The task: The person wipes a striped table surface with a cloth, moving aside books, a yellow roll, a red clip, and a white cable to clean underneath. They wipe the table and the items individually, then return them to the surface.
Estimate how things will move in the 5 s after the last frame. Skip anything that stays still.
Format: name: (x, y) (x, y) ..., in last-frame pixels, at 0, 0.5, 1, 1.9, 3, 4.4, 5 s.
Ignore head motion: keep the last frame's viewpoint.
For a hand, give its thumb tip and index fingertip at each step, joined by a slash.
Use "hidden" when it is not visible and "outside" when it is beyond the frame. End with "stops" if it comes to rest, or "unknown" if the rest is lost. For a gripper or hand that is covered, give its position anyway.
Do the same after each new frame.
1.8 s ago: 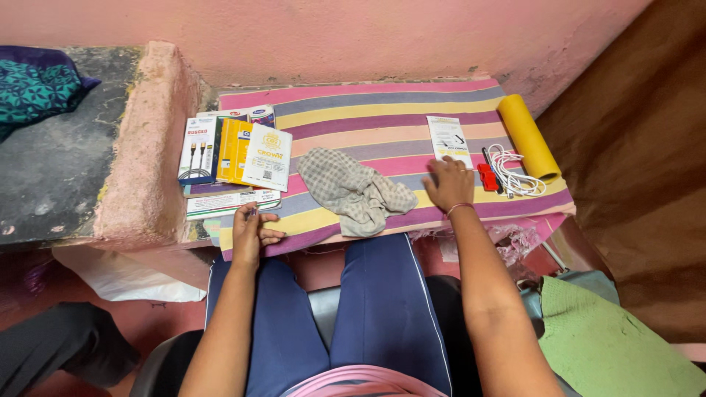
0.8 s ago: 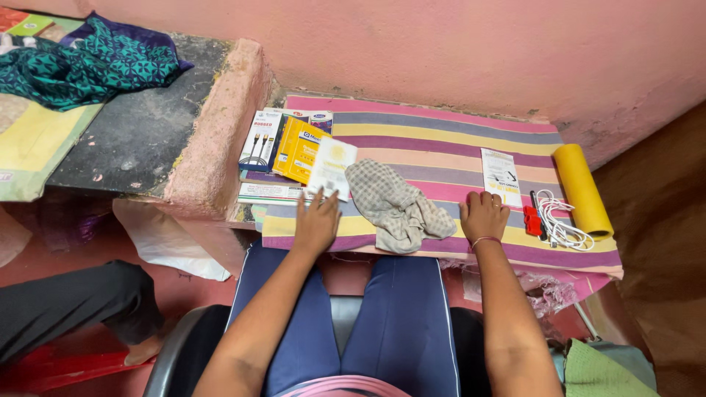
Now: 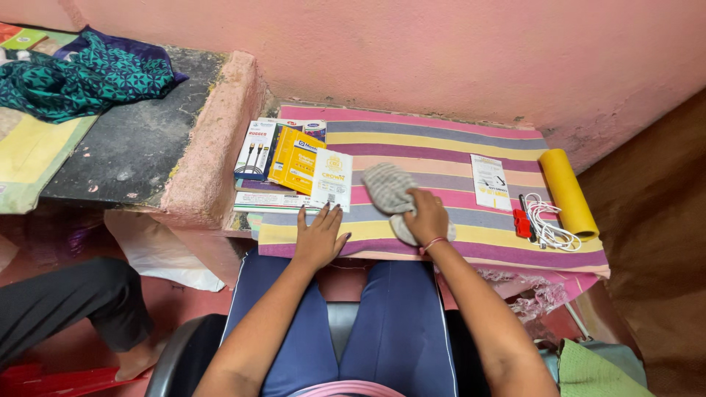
grey checked cloth: (395, 196) (365, 211) (418, 189) (344, 209) (390, 212) (390, 212) (390, 186)
white packet with yellow logo: (332, 180) (401, 198) (379, 220) (370, 194) (376, 188) (490, 182) (492, 178)
yellow packet: (298, 160) (298, 160) (298, 160) (298, 160) (298, 160) (314, 163) (338, 202)
left hand: (347, 235)/(340, 211) (371, 274)/(377, 247) (369, 254)/(370, 236) (333, 228)/(334, 233) (307, 209)/(320, 211) (331, 213)/(323, 194) (351, 239)/(346, 218)
right hand: (409, 213)/(410, 193) (391, 228)/(371, 215) (434, 211)/(423, 192) (368, 236)/(354, 220) (414, 204)/(410, 196) (477, 220)/(482, 209) (408, 213)/(401, 193)

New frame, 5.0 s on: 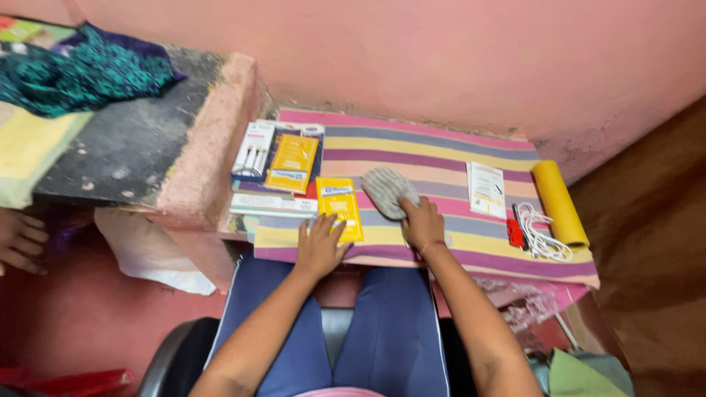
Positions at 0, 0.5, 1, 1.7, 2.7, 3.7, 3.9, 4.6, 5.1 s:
grey checked cloth: (389, 193) (356, 210) (406, 187) (371, 200) (394, 215) (394, 215) (394, 215) (386, 200) (412, 181)
yellow packet: (339, 208) (372, 253) (352, 207) (344, 221) (430, 171) (483, 190) stops
yellow packet: (292, 162) (292, 162) (292, 162) (292, 162) (292, 162) (292, 162) (292, 162) (328, 183) (376, 230)
left hand: (349, 245)/(344, 224) (358, 260)/(367, 247) (327, 225)/(331, 230) (330, 228)/(334, 231) (325, 230)/(330, 234) (327, 235)/(331, 236) (330, 236)/(332, 235) (337, 233)/(325, 209) (360, 271)/(359, 256)
right hand: (406, 220)/(399, 199) (375, 238)/(363, 221) (418, 210)/(416, 192) (389, 225)/(378, 210) (450, 202)/(448, 199) (478, 220)/(492, 203) (476, 219)/(492, 199) (396, 229)/(393, 203) (426, 209)/(425, 186)

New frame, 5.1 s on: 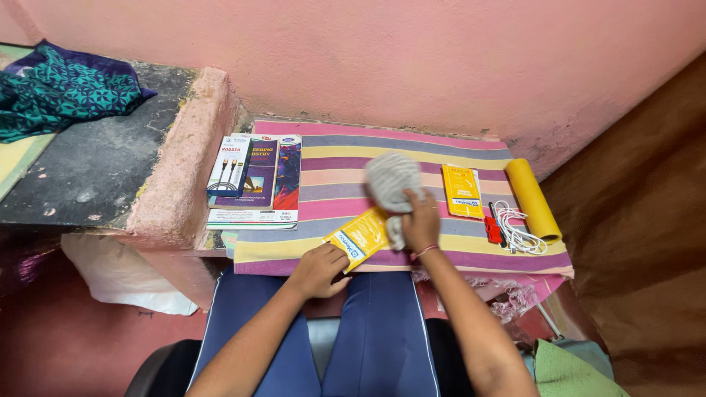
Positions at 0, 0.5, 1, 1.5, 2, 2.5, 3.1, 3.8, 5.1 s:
grey checked cloth: (393, 185) (383, 199) (395, 175) (353, 208) (350, 202) (367, 222) (367, 222) (367, 222) (358, 216)
yellow packet: (359, 238) (362, 235) (340, 231) (330, 235) (319, 231) (399, 187) (471, 191) (467, 186) (467, 186)
white and blue cable box: (229, 165) (229, 165) (229, 165) (229, 165) (229, 165) (229, 165) (229, 165) (229, 165) (308, 193)
left hand: (345, 280)/(343, 265) (329, 247)/(328, 245) (311, 231)/(314, 234) (300, 229)/(306, 232) (284, 222)/(296, 219) (293, 223)/(301, 223) (296, 226)/(302, 225) (299, 228)/(304, 227) (321, 241)/(315, 223)
right hand: (408, 213)/(405, 190) (406, 222)/(394, 204) (406, 209)/(411, 187) (381, 229)/(372, 206) (360, 236)/(375, 195) (424, 208)/(422, 201) (480, 225)/(480, 207) (434, 222)/(440, 215) (374, 227)/(390, 194)

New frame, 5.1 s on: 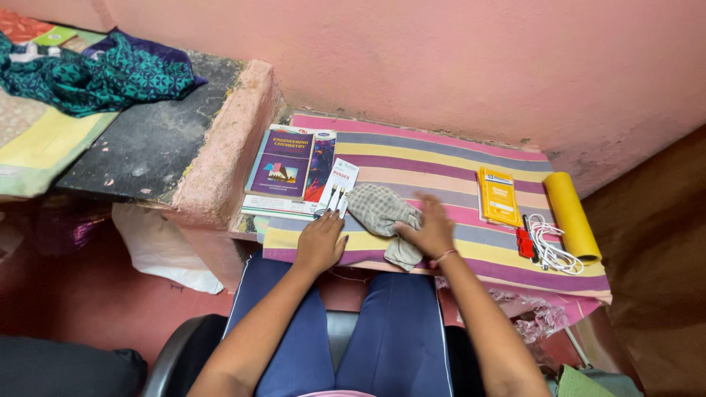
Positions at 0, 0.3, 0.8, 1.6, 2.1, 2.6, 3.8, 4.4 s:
grey checked cloth: (384, 216) (400, 206) (358, 217) (421, 201) (352, 213) (378, 194) (390, 199) (390, 199)
white and blue cable box: (336, 190) (348, 197) (396, 211) (360, 220) (362, 197) (353, 214) (354, 223) (350, 217)
left hand: (345, 238)/(340, 220) (347, 245)/(345, 230) (356, 262)/(359, 246) (334, 228)/(323, 216) (340, 232)/(328, 229) (354, 240)/(334, 213) (310, 218)/(319, 219) (302, 217)/(314, 218)
right hand: (399, 229)/(417, 197) (425, 222)/(416, 197) (391, 235)/(369, 220) (443, 224)/(432, 204) (385, 238)/(367, 218) (405, 223)/(397, 200) (395, 226)/(393, 205) (390, 227)/(388, 206)

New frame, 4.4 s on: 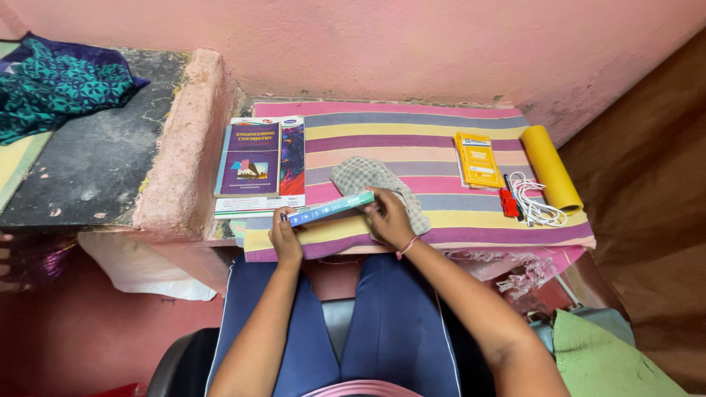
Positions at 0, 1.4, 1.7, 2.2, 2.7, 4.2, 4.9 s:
grey checked cloth: (370, 181) (370, 181) (370, 181) (360, 180) (321, 217) (386, 164) (376, 181)
white and blue cable box: (330, 207) (495, 160) (499, 161) stops
purple Engineering Chemistry book: (249, 159) (249, 159) (253, 159) (284, 172) (357, 194) (337, 215) (342, 212)
left hand: (279, 215)/(292, 212) (301, 214)/(286, 197) (296, 203)/(268, 182) (325, 226)/(309, 201) (356, 274)/(361, 258) (307, 221)/(314, 218) (311, 222)/(314, 219)
right hand: (372, 211)/(368, 189) (476, 191)/(485, 175) (465, 187)/(475, 172) (399, 199)/(387, 175) (365, 228)/(339, 213) (403, 197)/(403, 172) (407, 204)/(391, 183)

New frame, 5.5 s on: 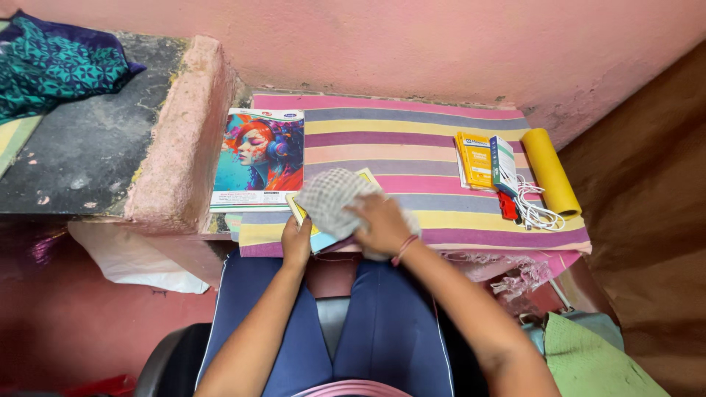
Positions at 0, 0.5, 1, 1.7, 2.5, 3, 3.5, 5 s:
grey checked cloth: (336, 202) (373, 173) (375, 222) (375, 222) (375, 222) (349, 201) (338, 199) (462, 178)
purple Engineering Chemistry book: (325, 226) (324, 206) (324, 195) (401, 133) (500, 166) stops
notebook with colourful portrait cover: (259, 158) (259, 158) (259, 158) (259, 158) (259, 158) (263, 167) (377, 204) (386, 193)
left hand: (308, 218)/(310, 214) (292, 215)/(299, 207) (284, 207)/(294, 198) (291, 208)/(303, 205) (305, 218)/(300, 208) (316, 223)/(296, 200) (362, 268)/(372, 262) (331, 225)/(335, 209)
right hand: (359, 232)/(347, 208) (376, 190)/(385, 176) (380, 202)/(373, 198) (439, 155)/(436, 155) (441, 167)/(434, 172) (378, 212)/(366, 188) (364, 228)/(355, 198) (470, 199)/(483, 183)

